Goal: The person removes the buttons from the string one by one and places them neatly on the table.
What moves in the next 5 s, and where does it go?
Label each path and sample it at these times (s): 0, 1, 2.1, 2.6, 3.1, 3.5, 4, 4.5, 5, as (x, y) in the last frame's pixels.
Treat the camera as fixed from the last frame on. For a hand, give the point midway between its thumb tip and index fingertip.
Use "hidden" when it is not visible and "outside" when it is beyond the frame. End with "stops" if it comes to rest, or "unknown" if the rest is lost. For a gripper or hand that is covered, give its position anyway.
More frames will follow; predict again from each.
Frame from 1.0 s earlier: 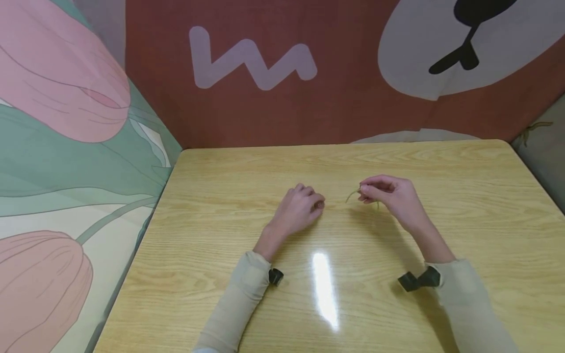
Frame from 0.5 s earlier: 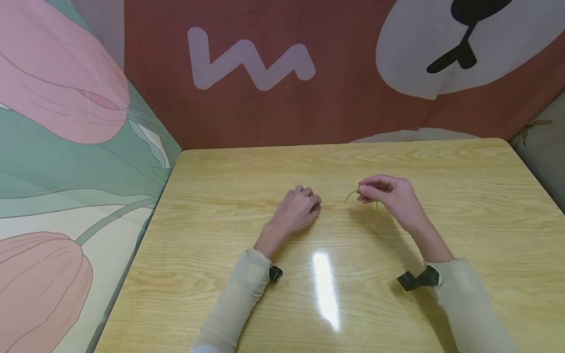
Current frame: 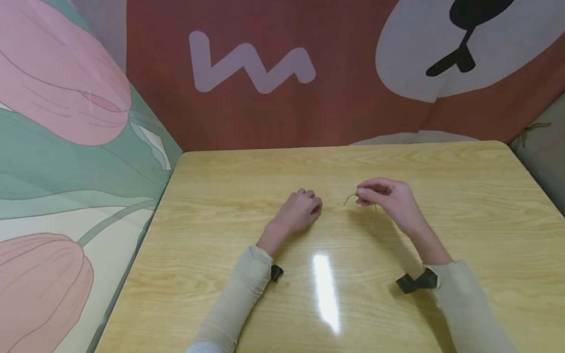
left hand: (321, 211) (341, 199) (344, 197) (355, 193) stops

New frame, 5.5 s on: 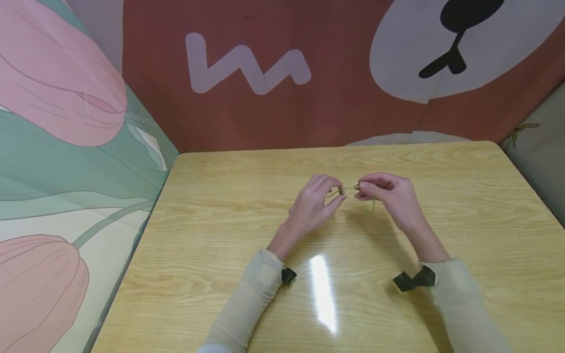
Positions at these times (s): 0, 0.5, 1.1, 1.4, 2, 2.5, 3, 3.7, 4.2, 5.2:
small brown button: (341, 190) (335, 190) (327, 192) (324, 198) (323, 201) hidden hidden hidden hidden hidden
left hand: (346, 192) (341, 193) (332, 197) (330, 203) (329, 203) (327, 209) (324, 211) (324, 213) (325, 213) (326, 207)

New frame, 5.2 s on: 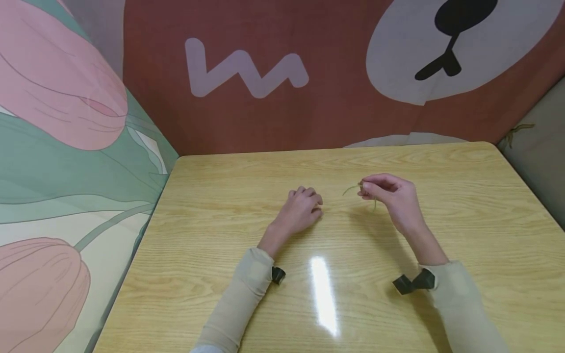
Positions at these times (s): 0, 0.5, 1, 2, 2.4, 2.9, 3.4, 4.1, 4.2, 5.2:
thin yellow-green string: (354, 186) (353, 186) (355, 187) (356, 190) (354, 192) (352, 190) (353, 190) (372, 205) stops
left hand: (325, 208) (325, 208) (328, 205) (343, 189) (348, 189) (351, 191) (355, 192) stops

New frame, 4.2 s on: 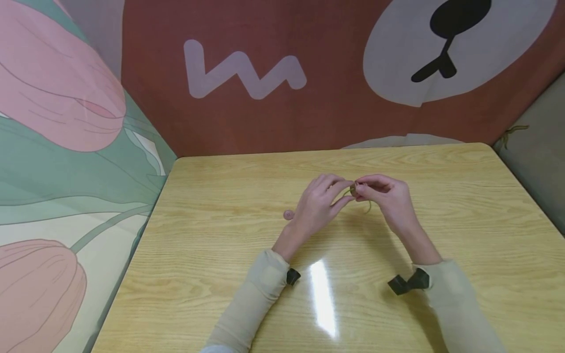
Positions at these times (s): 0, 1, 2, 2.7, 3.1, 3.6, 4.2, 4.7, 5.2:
thin yellow-green string: (369, 206) (366, 205) (366, 206) (364, 206) (365, 204) (352, 187) (354, 186) (360, 186) (363, 185)
small brown button: (352, 189) (349, 188) (349, 190) (348, 190) (344, 188) (342, 189) (334, 190) (331, 194) (328, 203)
small brown button: hidden hidden hidden hidden (354, 186) (356, 185) (359, 184) (366, 182) (368, 183)
left hand: (356, 192) (355, 190) (354, 194) (354, 194) (351, 190) (347, 190) (341, 191) (338, 198) (335, 207)
right hand: (359, 185) (361, 183) (358, 187) (357, 188) (360, 185) (362, 184) (364, 182) (370, 182) (374, 182)

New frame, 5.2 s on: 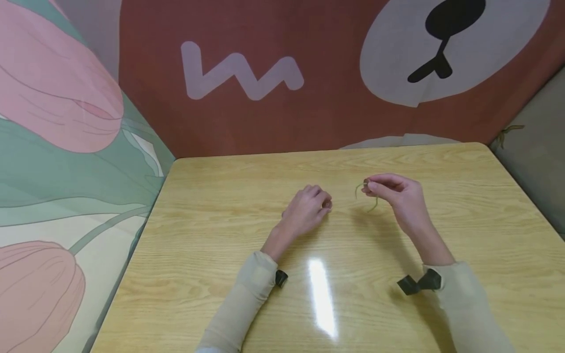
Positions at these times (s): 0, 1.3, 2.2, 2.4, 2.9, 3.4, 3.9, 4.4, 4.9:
left hand: (333, 207) (326, 218) (326, 218) (327, 219) (327, 217) (327, 216) (326, 216) (332, 205) (353, 193)

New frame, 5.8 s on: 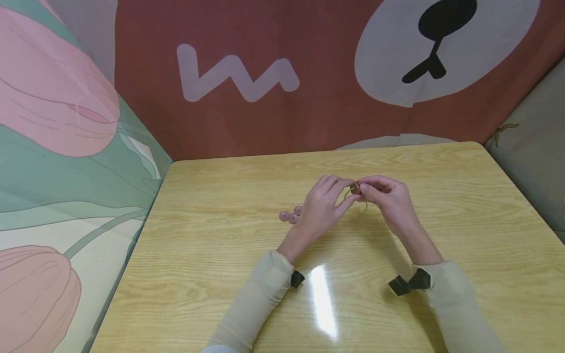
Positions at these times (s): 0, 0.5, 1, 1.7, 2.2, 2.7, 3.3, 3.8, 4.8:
thin yellow-green string: (366, 205) (365, 204) (365, 205) (368, 204) (370, 204) (361, 186) (361, 185) (361, 185) (367, 185)
small brown button: (355, 188) (354, 189) (352, 190) (345, 191) (343, 191) (342, 192) (336, 193) (332, 193) (325, 194)
left hand: (359, 190) (358, 191) (357, 191) (351, 192) (349, 193) (347, 193) (341, 193) (337, 195) (328, 197)
right hand: (362, 184) (360, 185) (361, 184) (365, 181) (367, 179) (372, 178) unknown

